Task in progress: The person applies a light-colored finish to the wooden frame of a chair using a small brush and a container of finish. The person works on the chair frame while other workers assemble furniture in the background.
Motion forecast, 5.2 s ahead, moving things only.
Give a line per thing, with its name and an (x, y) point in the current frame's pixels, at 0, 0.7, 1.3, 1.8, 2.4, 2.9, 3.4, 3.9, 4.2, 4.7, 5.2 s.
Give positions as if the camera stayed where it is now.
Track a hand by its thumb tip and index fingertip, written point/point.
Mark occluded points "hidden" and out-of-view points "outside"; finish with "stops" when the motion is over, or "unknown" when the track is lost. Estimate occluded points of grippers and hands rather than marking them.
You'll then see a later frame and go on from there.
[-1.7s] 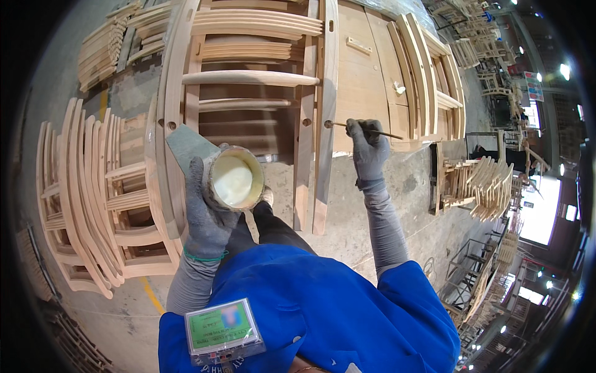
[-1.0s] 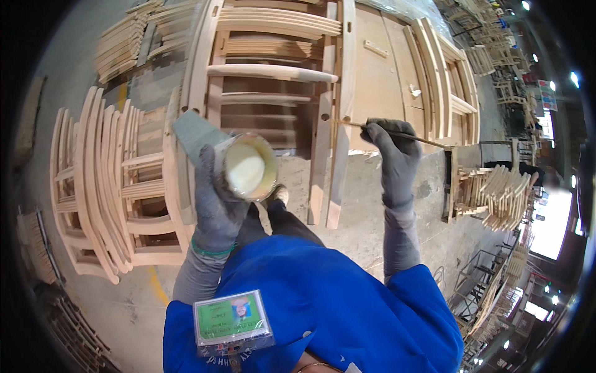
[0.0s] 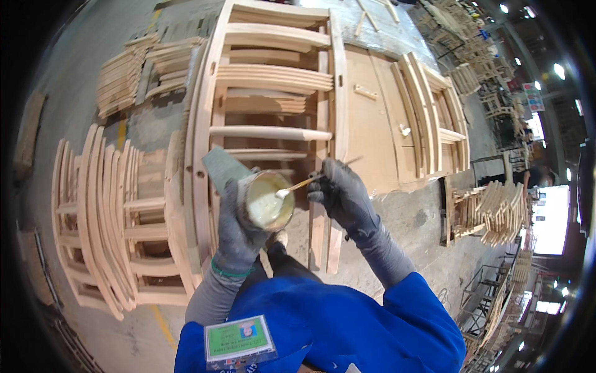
small round container of cream-colored finish: (267, 200) (239, 201) (219, 202) (216, 197) (235, 209) (182, 198) (160, 215) (159, 220) (155, 226) (239, 257) (390, 282)
thin wooden-handled brush: (319, 176) (353, 63) (350, 56) (366, 104) (293, 180) (253, 67) (243, 36) (234, 47) (243, 48) (346, 175) (449, 268)
flat gray metal scraper: (224, 169) (198, 173) (180, 177) (166, 173) (179, 177) (144, 182) (127, 206) (127, 210) (122, 213) (199, 229) (386, 259)
right hand: (330, 165)/(320, 165) (341, 60)/(351, 62) (340, 64)/(346, 64) (341, 111)/(343, 107) (300, 185)/(295, 170) (250, 54)/(249, 59) (230, 38)/(235, 42) (220, 53)/(229, 56) (233, 51)/(234, 50) (356, 175)/(348, 175) (452, 270)/(453, 264)

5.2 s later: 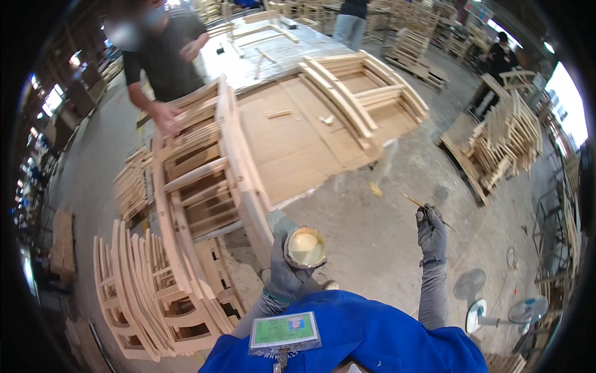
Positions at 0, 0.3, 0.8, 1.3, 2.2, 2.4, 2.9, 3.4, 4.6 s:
small round container of cream-colored finish: (305, 248) (379, 222) (429, 132) (417, 81) (388, 70) (384, 77) (382, 78) (380, 80) (372, 68)
thin wooden-handled brush: (429, 213) (476, 252) (472, 146) (440, 97) (411, 58) (405, 62) (402, 67) (400, 67) (389, 56)
flat gray metal scraper: (279, 223) (363, 191) (414, 109) (397, 67) (370, 61) (366, 68) (364, 69) (361, 72) (353, 64)
left hand: (279, 233)/(307, 229) (360, 202)/(384, 205) (417, 121)/(426, 123) (404, 71)/(409, 73) (382, 66)/(377, 67) (377, 72)/(372, 73) (376, 73)/(370, 76) (371, 76)/(368, 77) (363, 67)/(360, 66)
right hand: (434, 212)/(432, 206) (479, 251)/(479, 246) (463, 147)/(465, 142) (438, 101)/(440, 96) (411, 57)/(410, 58) (402, 62)/(402, 64) (398, 67)/(399, 70) (397, 68)/(398, 70) (388, 60)/(386, 57)

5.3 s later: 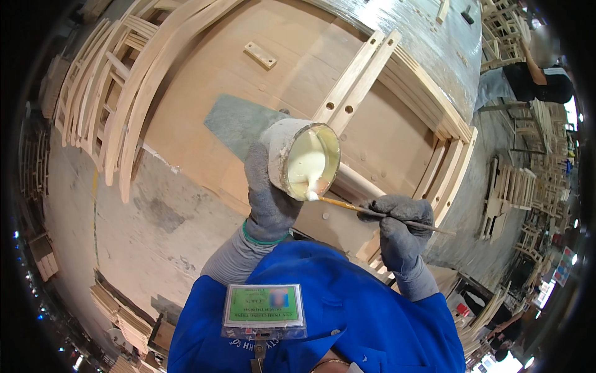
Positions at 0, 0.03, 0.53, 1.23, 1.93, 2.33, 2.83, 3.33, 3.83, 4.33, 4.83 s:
small round container of cream-colored finish: (305, 160) (305, 157) (262, 151) (262, 150) (328, 151) (346, 134) (320, 106) (307, 107) (303, 104) (323, 97) (404, 156)
thin wooden-handled brush: (382, 215) (381, 212) (386, 100) (380, 106) (408, 178) (398, 135) (435, 41) (420, 32) (411, 29) (440, 58) (464, 174)
flat gray metal scraper: (236, 122) (237, 119) (211, 128) (205, 129) (270, 109) (303, 91) (281, 71) (269, 77) (264, 73) (272, 61) (373, 95)
left hand: (254, 149)/(288, 126) (254, 147)/(287, 124) (228, 154)/(248, 127) (228, 155)/(246, 126) (304, 141)/(316, 117) (313, 119)/(337, 109) (284, 86)/(315, 81) (273, 93)/(302, 86) (267, 90)/(295, 82) (287, 82)/(313, 71) (375, 122)/(399, 122)
right hand: (388, 224)/(391, 216) (389, 224)/(392, 215) (373, 100)/(377, 101) (363, 103)/(372, 107) (381, 181)/(385, 170) (414, 129)/(403, 128) (432, 33)/(431, 39) (412, 27)/(414, 31) (400, 27)/(404, 32) (439, 56)/(437, 53) (460, 178)/(462, 168)

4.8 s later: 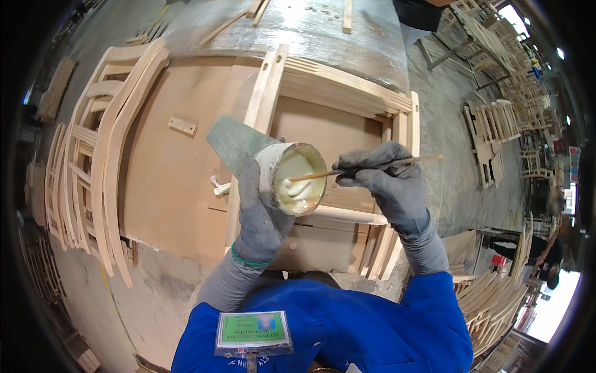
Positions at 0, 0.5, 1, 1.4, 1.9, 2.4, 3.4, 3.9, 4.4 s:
small round container of cream-colored finish: (294, 179) (345, 190) (319, 197) (320, 196) (319, 199) (321, 191) (232, 289) (173, 332) (156, 347)
thin wooden-handled brush: (365, 168) (410, 167) (444, 109) (435, 98) (434, 99) (430, 122) (342, 205) (351, 207) hidden
flat gray metal scraper: (234, 141) (311, 152) (299, 166) (300, 166) (298, 169) (296, 165) (193, 271) (146, 327) (136, 346)
left hand: (243, 166)/(278, 147) (313, 169)/(344, 164) (297, 177)/(323, 177) (301, 178)/(325, 178) (296, 179)/(320, 179) (299, 177)/(321, 174) (201, 285)/(227, 260) (156, 334)/(163, 315) (145, 351)/(143, 332)
right hand: (361, 174)/(360, 162) (431, 161)/(423, 158) (444, 103)/(443, 106) (431, 95)/(430, 98) (428, 96)/(431, 102) (426, 121)/(427, 118) (324, 216)/(336, 201) (327, 208)/(340, 198) (329, 205)/(341, 197)

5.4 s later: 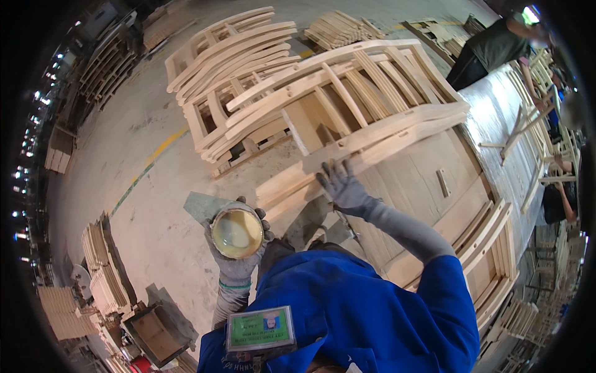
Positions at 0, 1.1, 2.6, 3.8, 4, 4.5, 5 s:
small round container of cream-colored finish: (237, 232) (212, 134) (247, 153) (230, 170) (228, 170) (229, 168) (256, 161)
thin wooden-handled brush: hidden (249, 140) (378, 132) (360, 147) (360, 144) (357, 144) (323, 165)
flat gray metal scraper: (201, 208) (188, 110) (203, 139) (188, 159) (186, 159) (185, 155) (203, 150)
left hand: (203, 225)/(241, 201) (208, 148)/(208, 120) (263, 168)/(219, 146) (229, 182)/(213, 161) (230, 183)/(208, 162) (237, 181)/(204, 160) (268, 178)/(229, 147)
right hand: (327, 202)/(319, 173) (238, 152)/(237, 134) (374, 131)/(372, 129) (348, 143)/(356, 148) (349, 139)/(357, 144) (346, 141)/(355, 147) (315, 169)/(323, 159)

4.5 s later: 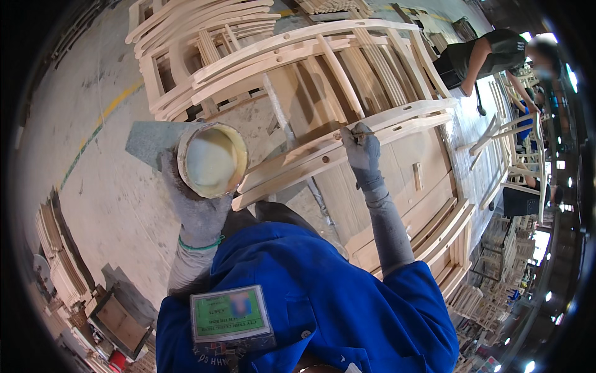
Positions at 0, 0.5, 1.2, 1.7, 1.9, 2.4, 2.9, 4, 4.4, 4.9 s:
small round container of cream-colored finish: (212, 160) (256, 157) (246, 130) (161, 144) (150, 161) (145, 157) (141, 101) (137, 20) (140, 9) outside
thin wooden-handled brush: (356, 134) (375, 195) (335, 185) (304, 14) (293, 13) (289, 15) (298, 21) (125, 56) (161, 30) outside
flat gray metal scraper: (150, 143) (179, 138) (163, 128) (111, 149) (109, 167) (104, 164) (108, 94) (104, 26) (110, 8) outside
left hand: (222, 177)/(177, 150) (267, 178)/(221, 139) (261, 153)/(200, 124) (134, 150)/(140, 129) (128, 166)/(133, 148) (128, 165)/(133, 146) (133, 98)/(138, 87) (130, 34)/(118, 20) (142, 26)/(126, 3) outside
right hand: (345, 129)/(353, 137) (365, 199)/(374, 187) (331, 196)/(328, 184) (294, 11)/(301, 11) (282, 13)/(290, 11) (281, 20)/(286, 17) (289, 18)/(297, 19) (112, 69)/(118, 63) (158, 36)/(166, 26) outside

